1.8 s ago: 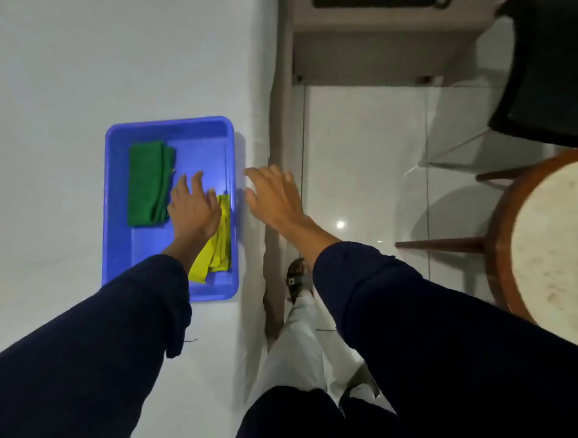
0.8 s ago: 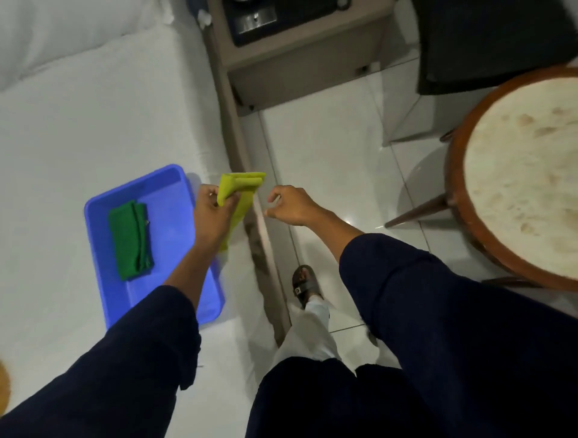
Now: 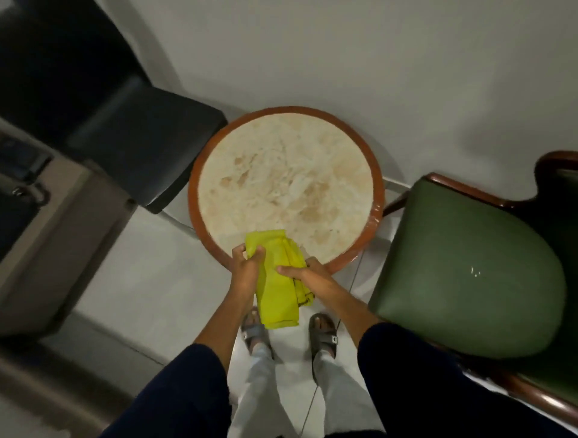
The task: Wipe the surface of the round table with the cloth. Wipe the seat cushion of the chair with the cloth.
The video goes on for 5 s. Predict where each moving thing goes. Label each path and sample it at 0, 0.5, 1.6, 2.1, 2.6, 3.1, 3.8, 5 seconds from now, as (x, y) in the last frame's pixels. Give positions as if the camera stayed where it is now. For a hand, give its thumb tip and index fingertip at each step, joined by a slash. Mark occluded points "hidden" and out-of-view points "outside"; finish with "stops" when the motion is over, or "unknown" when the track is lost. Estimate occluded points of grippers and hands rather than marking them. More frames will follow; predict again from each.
yellow cloth: (277, 277) (315, 234) (325, 228) (365, 172) (325, 228) (382, 250) (507, 285) (478, 297)
left hand: (262, 247)/(256, 246) (291, 206)/(286, 193) (292, 208)/(287, 193) (292, 208)/(288, 192) (312, 220)/(310, 223) (374, 241)/(376, 236) (440, 268)/(438, 250) (426, 273)/(422, 253)
right hand: (275, 270)/(283, 268) (317, 230)/(334, 222) (313, 225)/(324, 212) (351, 162)/(364, 153) (328, 232)/(331, 220) (382, 246)/(385, 255) (496, 270)/(526, 270) (468, 302)/(471, 281)

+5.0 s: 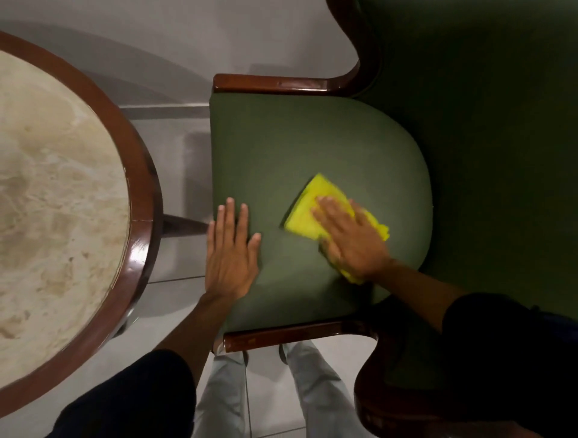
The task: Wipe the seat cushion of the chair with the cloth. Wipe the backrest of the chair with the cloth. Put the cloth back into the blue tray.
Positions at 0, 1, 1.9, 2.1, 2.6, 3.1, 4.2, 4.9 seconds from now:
yellow cloth: (332, 224) (311, 233) outside outside outside outside outside outside
left hand: (253, 233)/(238, 204) (283, 245)/(278, 232) outside outside outside outside outside outside
right hand: (324, 237)/(317, 208) (306, 232)/(304, 210) outside outside outside outside outside outside

